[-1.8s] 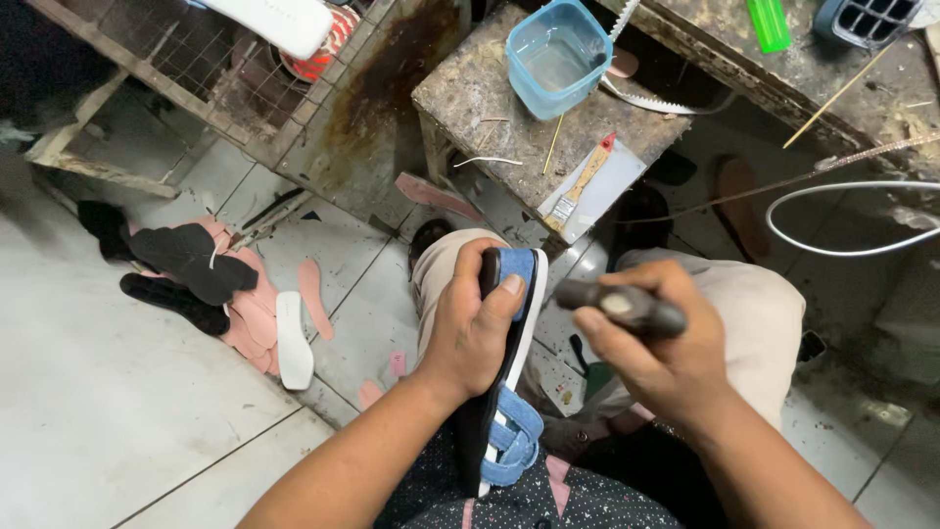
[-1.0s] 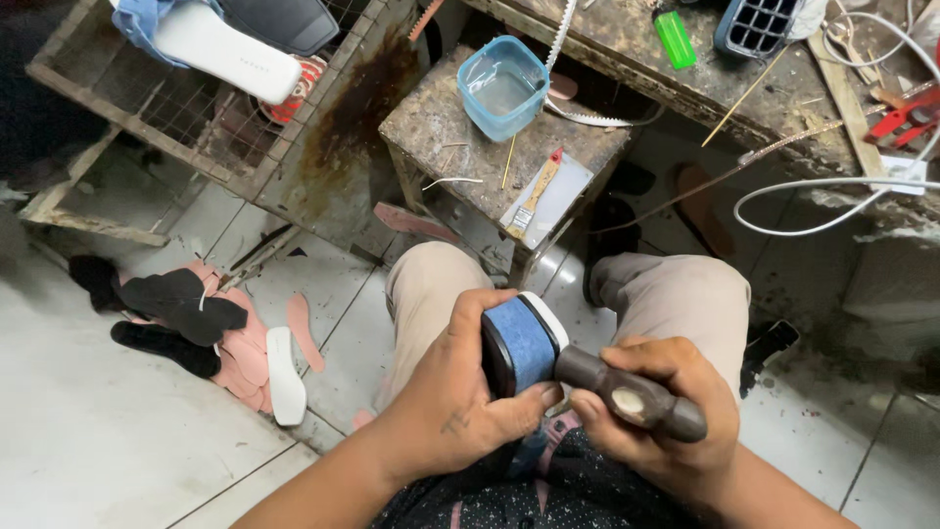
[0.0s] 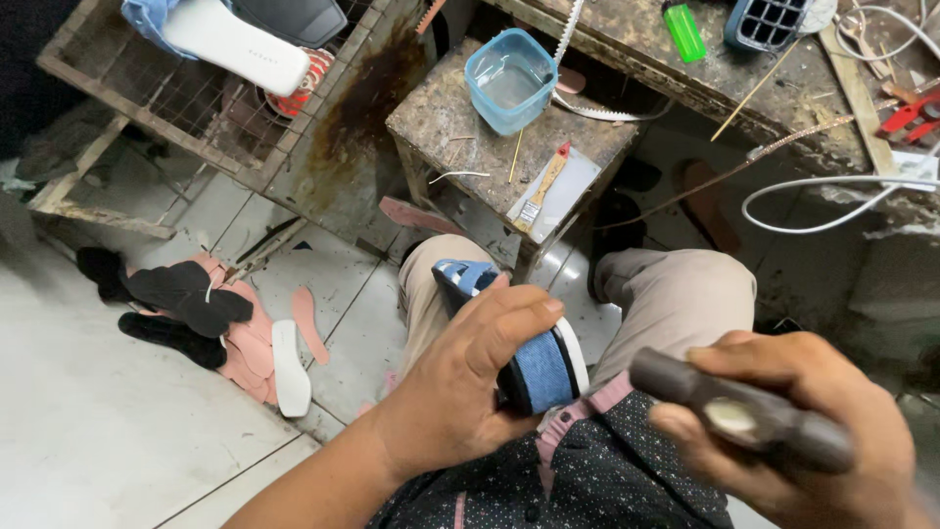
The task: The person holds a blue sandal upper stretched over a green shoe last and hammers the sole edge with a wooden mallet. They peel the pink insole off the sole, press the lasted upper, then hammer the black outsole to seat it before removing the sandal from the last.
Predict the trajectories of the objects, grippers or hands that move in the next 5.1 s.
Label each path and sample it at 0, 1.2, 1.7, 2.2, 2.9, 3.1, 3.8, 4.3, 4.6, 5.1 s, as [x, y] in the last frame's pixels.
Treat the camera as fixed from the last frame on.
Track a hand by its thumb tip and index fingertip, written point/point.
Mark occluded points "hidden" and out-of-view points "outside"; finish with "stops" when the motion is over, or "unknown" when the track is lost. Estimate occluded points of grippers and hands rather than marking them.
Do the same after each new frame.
blue strap sandal with black heeled sole: [517, 341] [456, 288] [447, 283] [456, 256] [488, 278] [488, 277] [505, 292] [481, 351] [489, 357] [491, 353]
ball-peen hammer with wooden handle: [737, 416] [622, 398] [571, 378] [536, 368] [545, 320] [550, 290] [560, 322] [552, 365] [539, 347] [540, 340]
left hand: [547, 419]/[560, 314] [474, 310]/[504, 306] [461, 286]/[486, 302] [482, 298]/[483, 294] [478, 287]/[502, 293] [475, 278]/[502, 297] [488, 319]/[499, 310] [471, 330]/[479, 241] [476, 366]/[480, 247] [484, 366]/[488, 250]
right hand: [638, 394]/[681, 315] [584, 420]/[604, 374] [536, 389]/[560, 349] [521, 387]/[543, 351] [518, 352]/[534, 324] [525, 314]/[545, 296] [512, 350]/[536, 306] [530, 388]/[535, 356] [524, 379]/[527, 344] [527, 374]/[536, 344]

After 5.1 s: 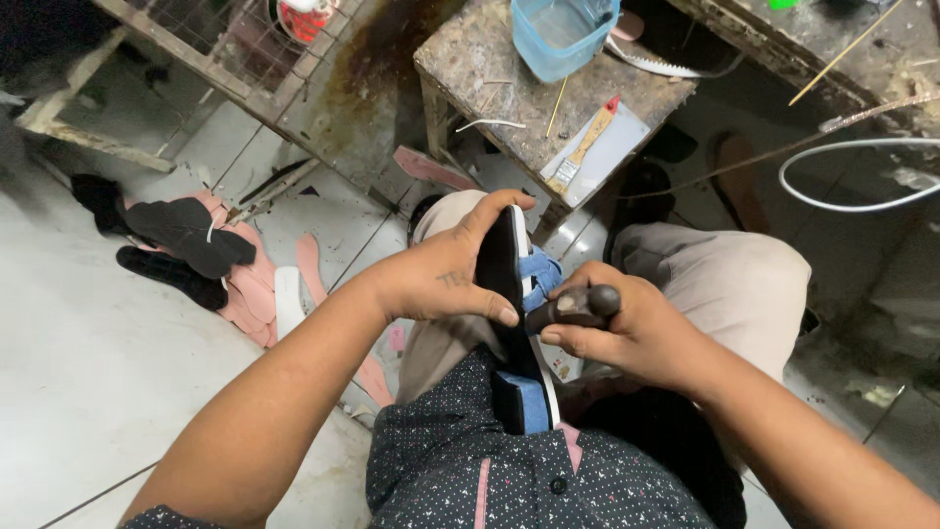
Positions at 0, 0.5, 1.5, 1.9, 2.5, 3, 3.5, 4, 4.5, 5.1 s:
blue strap sandal with black heeled sole: [519, 316] [524, 318] [529, 315] [524, 314] [583, 291] [592, 311] [588, 300] [552, 312] [541, 255] [544, 272]
ball-peen hammer with wooden handle: [573, 307] [581, 314] [609, 251] [590, 247] [833, 359] [726, 373] [718, 375] [640, 392] [612, 426] [594, 363]
left hand: [509, 329]/[526, 201] [519, 308]/[536, 207] [527, 270]/[549, 212] [528, 264]/[547, 221] [593, 306]/[582, 251] [612, 363]/[596, 280] [629, 385]/[641, 298] [467, 272]/[551, 273] [531, 237]/[515, 196] [530, 246]/[520, 225]
right hand: [555, 342]/[567, 311] [562, 354]/[571, 323] [584, 286]/[597, 265] [575, 287]/[596, 266] [788, 379]/[809, 305] [668, 428]/[689, 352] [688, 440]/[708, 373] [588, 429]/[647, 358] [582, 466]/[598, 398] [578, 393]/[579, 359]

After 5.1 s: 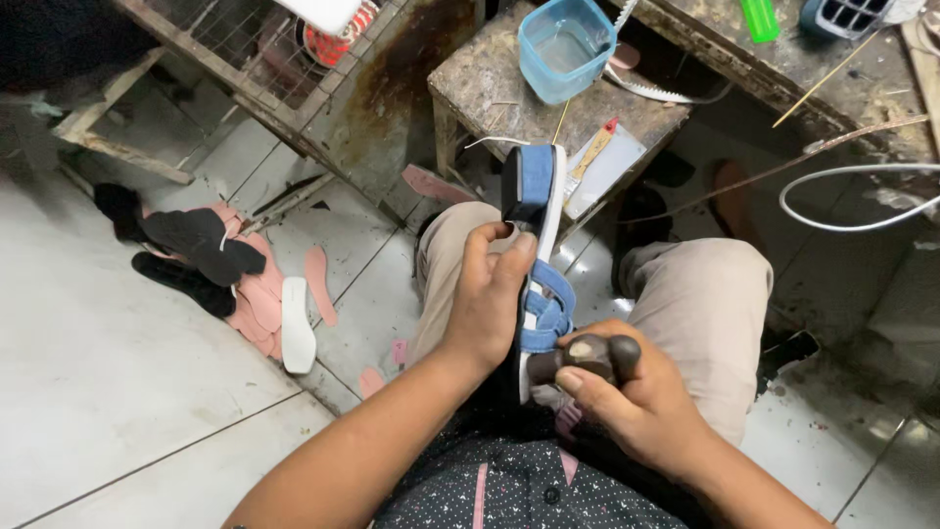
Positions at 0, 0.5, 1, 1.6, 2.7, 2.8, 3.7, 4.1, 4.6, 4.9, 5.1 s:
blue strap sandal with black heeled sole: [539, 272] [504, 253] [502, 254] [502, 256] [501, 273] [485, 292] [464, 325] [482, 346] [492, 310] stops
ball-peen hammer with wooden handle: [585, 356] [553, 321] [561, 328] [555, 318] [558, 272] [560, 276] [584, 205] [590, 266] [581, 340] [578, 311] [565, 302]
left hand: [526, 244]/[518, 230] [501, 232]/[489, 219] [500, 238]/[485, 221] [489, 235]/[508, 233] [502, 245]/[515, 257] [490, 273]/[504, 252] [477, 323]/[493, 299] [377, 246]/[468, 279] [497, 294]/[483, 201] [503, 331]/[490, 201] [504, 325]/[488, 196]
right hand: [569, 384]/[571, 353] [541, 343]/[544, 326] [548, 352]/[549, 333] [537, 342]/[541, 312] [536, 296]/[553, 261] [544, 301]/[554, 269] [564, 224]/[579, 206] [592, 295]/[583, 265] [578, 358]/[577, 336] [566, 332]/[574, 309] [550, 327]/[563, 307]

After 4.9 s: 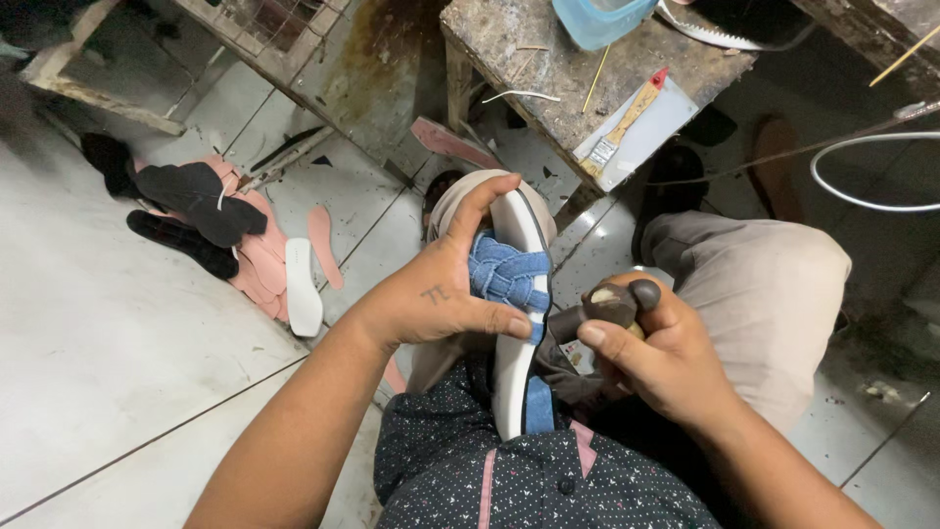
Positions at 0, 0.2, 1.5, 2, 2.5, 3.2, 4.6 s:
blue strap sandal with black heeled sole: [517, 309] [512, 304] [531, 314] [618, 389] [519, 273] [497, 259] [613, 330]
ball-peen hammer with wooden handle: [607, 307] [596, 299] [644, 269] [727, 330] [697, 157] [683, 67] [678, 72]
left hand: [523, 337]/[512, 178] [525, 329]/[510, 172] [531, 234]/[537, 182] [653, 397]/[652, 339] [483, 197]/[481, 156] [407, 219]/[424, 203] [543, 180]/[700, 302]
right hand: [593, 332]/[601, 303] [575, 326]/[591, 303] [642, 292]/[644, 269] [756, 400]/[766, 340] [702, 185]/[731, 130] [660, 98]/[698, 47] [814, 254]/[747, 195]

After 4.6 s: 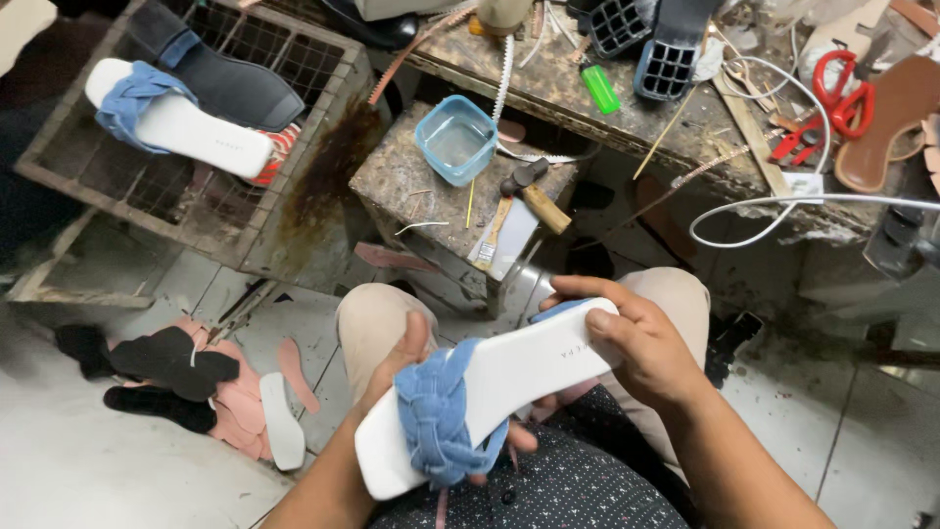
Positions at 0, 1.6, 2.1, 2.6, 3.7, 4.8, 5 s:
blue strap sandal with black heeled sole: [485, 389] [594, 364] outside outside outside outside outside
left hand: [408, 310]/[528, 357] [452, 263]/[479, 252] unknown
right hand: [591, 309]/[558, 277] [689, 369]/[660, 341] outside/[911, 318] outside outside outside outside

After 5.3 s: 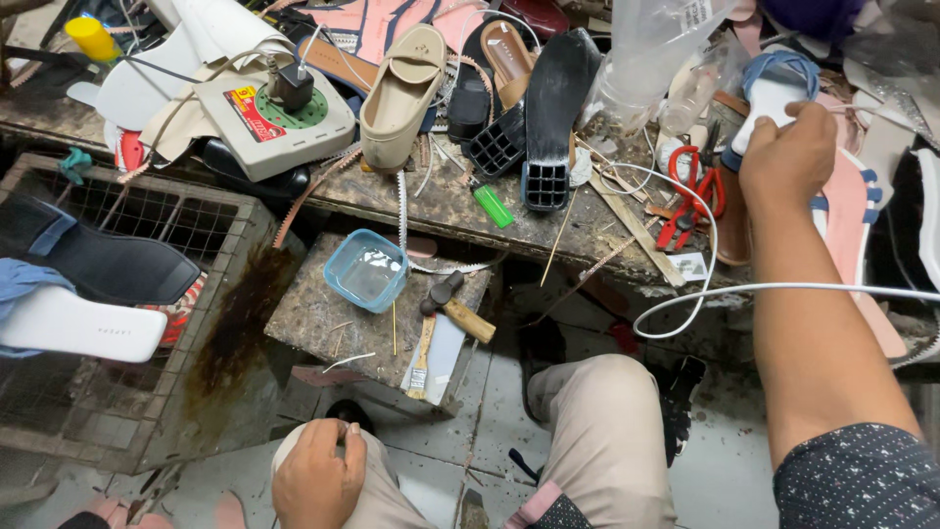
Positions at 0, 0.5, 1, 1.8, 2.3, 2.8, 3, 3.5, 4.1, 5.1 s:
white insole with blue straps and pink underside: [65, 319] [65, 319] [65, 319] [65, 319] [65, 319] [65, 319] [65, 319] [65, 319] [54, 294] [281, 470]
left hand: [354, 428]/[344, 433] [358, 417]/[347, 423] [359, 414]/[348, 422] [358, 415]/[348, 422] [353, 416]/[344, 423] [350, 422]/[340, 431] [348, 428]/[336, 434] [146, 351]/[62, 360] [99, 301]/[42, 332] [390, 497]/[356, 428]
right hand: [757, 102]/[791, 89] [661, 73]/[696, 78] [650, 103]/[672, 55] [658, 83]/[699, 64] [634, 96]/[688, 57] [737, 162]/[748, 154] [700, 328]/[694, 344] [587, 385]/[603, 391] [585, 386]/[601, 394] outside/[426, 501]

